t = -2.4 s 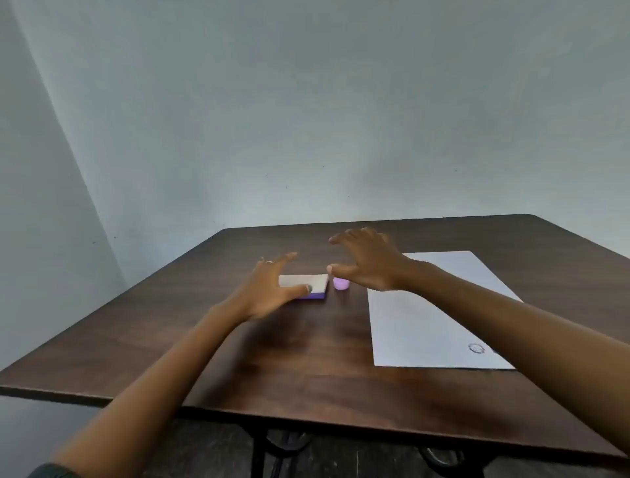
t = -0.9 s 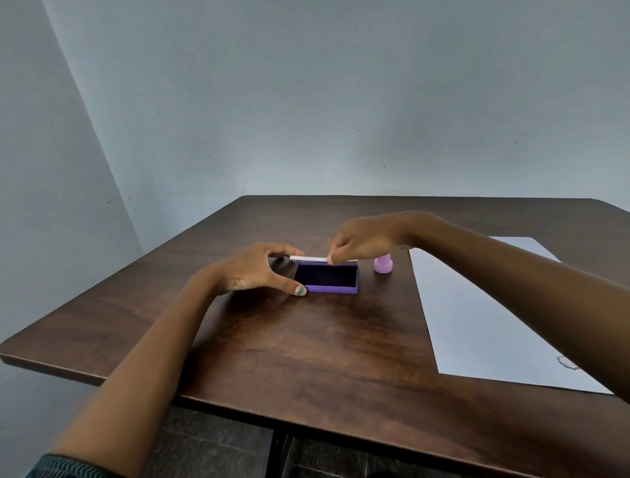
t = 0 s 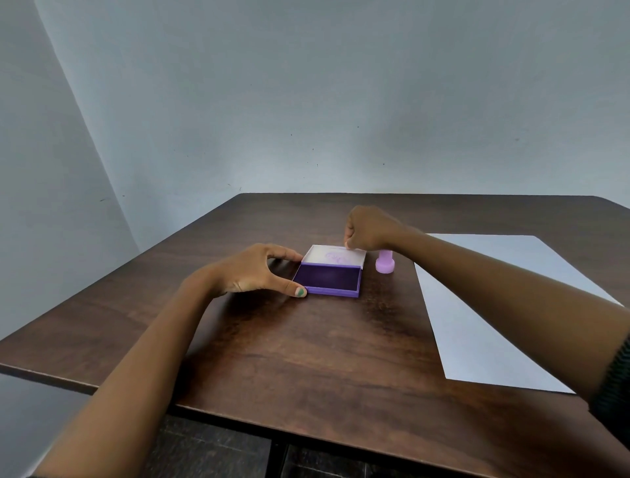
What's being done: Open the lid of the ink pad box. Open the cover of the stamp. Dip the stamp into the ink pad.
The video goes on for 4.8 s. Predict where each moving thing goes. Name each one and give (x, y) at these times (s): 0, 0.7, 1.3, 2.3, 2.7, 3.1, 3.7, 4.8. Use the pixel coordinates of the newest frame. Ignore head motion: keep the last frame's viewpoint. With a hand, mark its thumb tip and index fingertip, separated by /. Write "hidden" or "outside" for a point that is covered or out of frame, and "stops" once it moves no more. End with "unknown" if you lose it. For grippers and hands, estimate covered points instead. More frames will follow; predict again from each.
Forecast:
small pink stamp: (385, 261) (385, 261) (399, 226) (464, 217) (459, 215) (465, 206) (465, 212) (350, 269)
round pink stamp cap with yellow sticker: (385, 270) (385, 270) (391, 228) (453, 214) (447, 213) (434, 217) hidden hidden
left hand: (304, 292)/(312, 264) (312, 264)/(306, 243) (347, 216)/(350, 214) (464, 228)/(462, 193) (460, 222)/(454, 197) (443, 224)/(441, 210) (417, 263)/(395, 251) (318, 295)/(320, 263)
right hand: (353, 240)/(353, 243) (364, 247)/(382, 250) (399, 224)/(396, 219) (476, 216)/(450, 210) (467, 214)/(458, 207) (476, 209)/(466, 196) (476, 212)/(471, 202) (343, 270)/(342, 255)

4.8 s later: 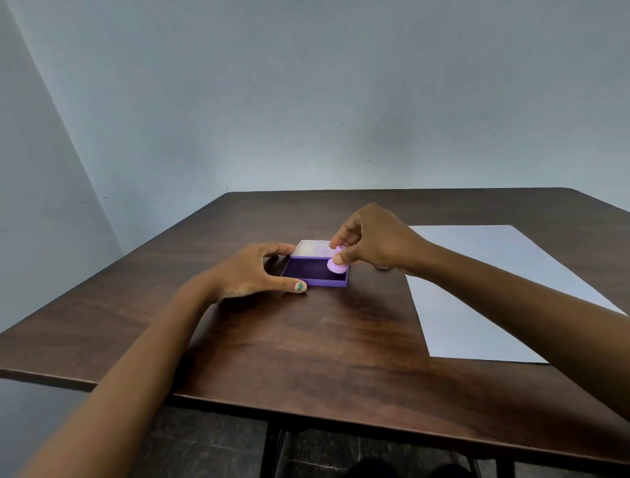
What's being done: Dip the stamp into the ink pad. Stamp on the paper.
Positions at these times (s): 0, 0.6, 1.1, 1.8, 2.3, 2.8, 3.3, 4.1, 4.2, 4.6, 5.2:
small pink stamp: (338, 260) (336, 267) (336, 268) (336, 268) (334, 268) (332, 268) (333, 268) (410, 227) (437, 222) (535, 272) (535, 324)
left hand: (307, 286)/(309, 255) (306, 284)/(306, 256) (306, 280)/(305, 249) (308, 284)/(311, 258) (307, 283)/(307, 251) (306, 284)/(305, 250) (306, 283)/(306, 253) (304, 260)/(292, 231) (315, 249)/(304, 219) (466, 307)/(448, 258) (467, 336)/(446, 278)
right hand: (331, 261)/(329, 247) (328, 271)/(324, 254) (331, 268)/(327, 252) (334, 267)/(330, 253) (334, 267)/(330, 253) (336, 264)/(336, 261) (334, 265)/(331, 253) (421, 228)/(408, 226) (449, 219)/(435, 215) (546, 274)/(524, 255) (534, 320)/(509, 305)

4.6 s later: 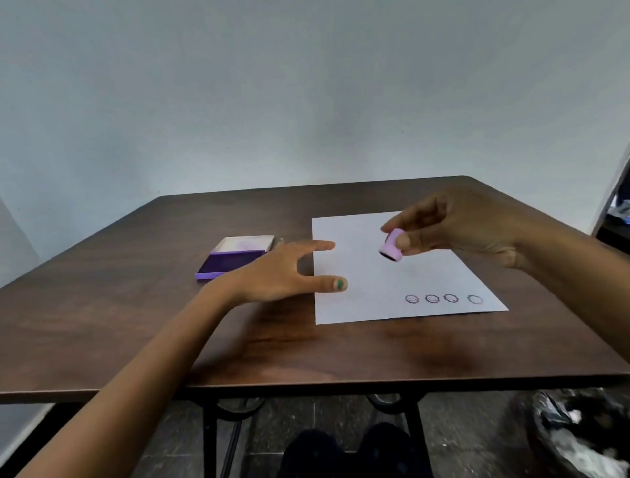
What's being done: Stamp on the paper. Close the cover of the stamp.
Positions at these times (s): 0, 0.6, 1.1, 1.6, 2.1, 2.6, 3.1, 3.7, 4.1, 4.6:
small pink stamp: (393, 245) (397, 288) (395, 289) (394, 291) (395, 290) (419, 251) (420, 250) (340, 217) (330, 216) (343, 213)
round pink stamp cap with yellow sticker: (296, 250) (296, 250) (296, 250) (296, 250) (296, 250) (296, 250) (296, 250) (296, 250) (298, 249) (311, 207)
left hand: (344, 280)/(341, 242) (348, 304)/(344, 259) (349, 303)/(345, 259) (349, 303)/(345, 258) (349, 303)/(345, 260) (348, 305)/(344, 261) (347, 291)/(344, 254) (298, 248)/(293, 230) (300, 253)/(302, 248) (310, 210)/(317, 202)
right hand: (399, 246)/(386, 233) (397, 285)/(379, 275) (396, 288)/(377, 278) (397, 290)/(376, 276) (393, 292)/(379, 277) (430, 250)/(419, 244) (430, 252)/(418, 245) (346, 218)/(340, 215) (336, 215)/(332, 213) (348, 213)/(341, 210)

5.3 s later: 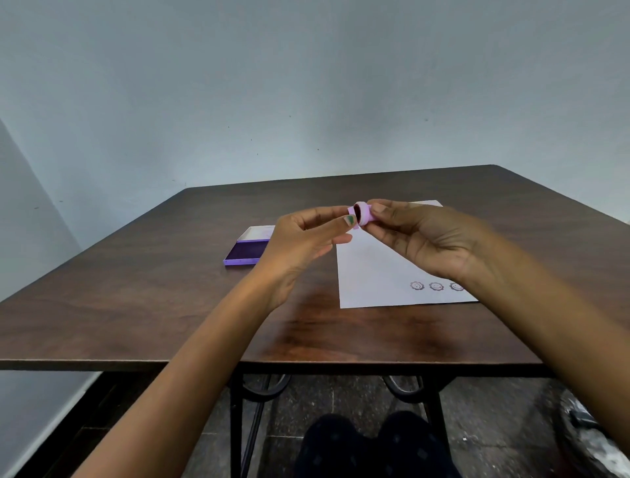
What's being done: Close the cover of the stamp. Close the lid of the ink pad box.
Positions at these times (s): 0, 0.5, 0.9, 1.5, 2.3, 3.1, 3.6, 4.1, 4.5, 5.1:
purple ink pad box with white lid: (248, 248) (248, 248) (248, 248) (248, 248) (248, 248) (248, 248) (248, 248) (230, 239) (225, 237) (205, 240)
small pink stamp: (364, 213) (361, 217) (357, 219) (348, 225) (318, 218) (317, 229) stops
round pink stamp cap with yellow sticker: (352, 215) (352, 218) (349, 220) (336, 228) (317, 228) (317, 235) stops
left hand: (356, 215)/(359, 213) (352, 218)/(350, 208) (352, 223)/(349, 210) (338, 233)/(334, 220) (298, 222)/(313, 219) (293, 218)/(301, 219) (244, 216)/(248, 218) (251, 222)/(253, 224) (243, 213)/(242, 221) (234, 207)/(235, 208)
right hand: (373, 211)/(364, 207) (369, 213)/(364, 207) (363, 218)/(361, 210) (346, 224)/(350, 214) (311, 222)/(315, 206) (308, 222)/(311, 201) (292, 216)/(304, 218) (292, 225)/(295, 221) (292, 207)/(290, 209) (284, 201)/(280, 204)

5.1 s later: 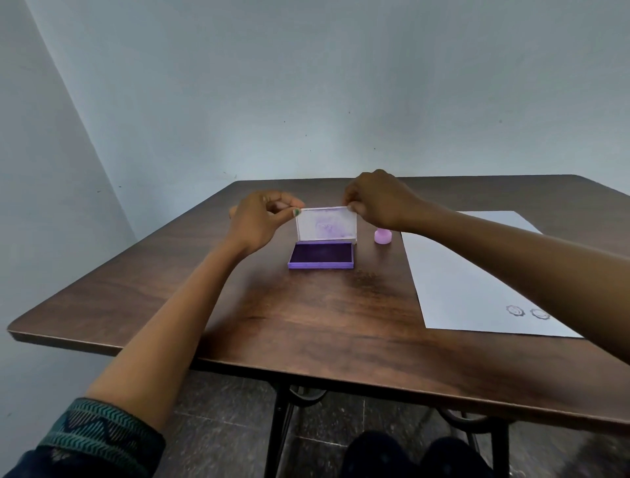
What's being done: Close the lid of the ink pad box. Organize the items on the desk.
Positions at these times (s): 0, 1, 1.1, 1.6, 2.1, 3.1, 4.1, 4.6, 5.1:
purple ink pad box with white lid: (323, 245) (323, 258) (322, 258) (320, 258) (321, 258) (322, 257) (323, 255) (311, 252) (311, 252)
left hand: (301, 204)/(302, 205) (304, 261)/(303, 227) (305, 264)/(305, 234) (303, 268)/(306, 240) (304, 268)/(306, 239) (303, 267)/(308, 244) (305, 264)/(309, 241) (310, 257)/(313, 228) (364, 209)/(361, 188)
right hand: (353, 201)/(346, 204) (330, 257)/(330, 235) (327, 260)/(329, 237) (323, 263)/(324, 240) (321, 260)/(324, 240) (328, 267)/(327, 241) (371, 250)/(361, 240) (364, 252)/(354, 230) (358, 167)/(349, 164)

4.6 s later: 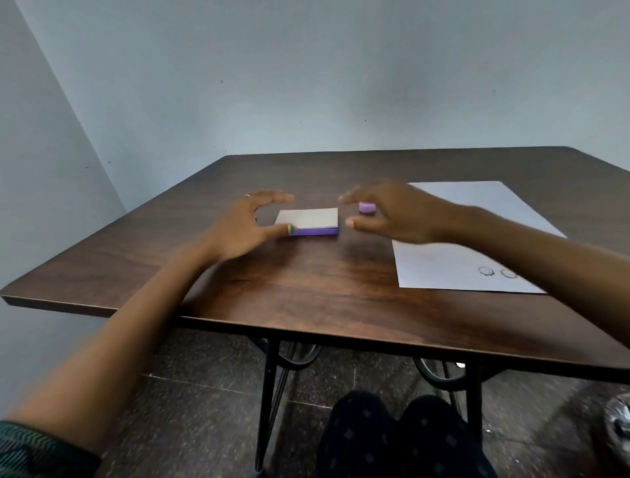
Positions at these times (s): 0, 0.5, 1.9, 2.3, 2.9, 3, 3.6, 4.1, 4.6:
purple ink pad box with white lid: (308, 222) (308, 222) (308, 222) (308, 222) (308, 222) (308, 222) (313, 222) (320, 229) (318, 227)
white sheet of paper: (461, 231) (461, 231) (465, 211) (465, 221) (461, 225) stops
left hand: (294, 225)/(297, 197) (351, 179)/(349, 159) (375, 189)/(368, 190) (372, 196)/(368, 197) (366, 203)/(363, 201) (365, 203)/(363, 201) (324, 218)/(312, 193) (311, 224)/(315, 199) (314, 223)/(312, 197)
right hand: (345, 219)/(337, 198) (344, 137)/(336, 134) (432, 236)/(450, 193) (429, 249)/(450, 203) (422, 257)/(447, 208) (422, 257)/(446, 207) (422, 221)/(434, 203) (394, 222)/(401, 208) (399, 223)/(408, 209)

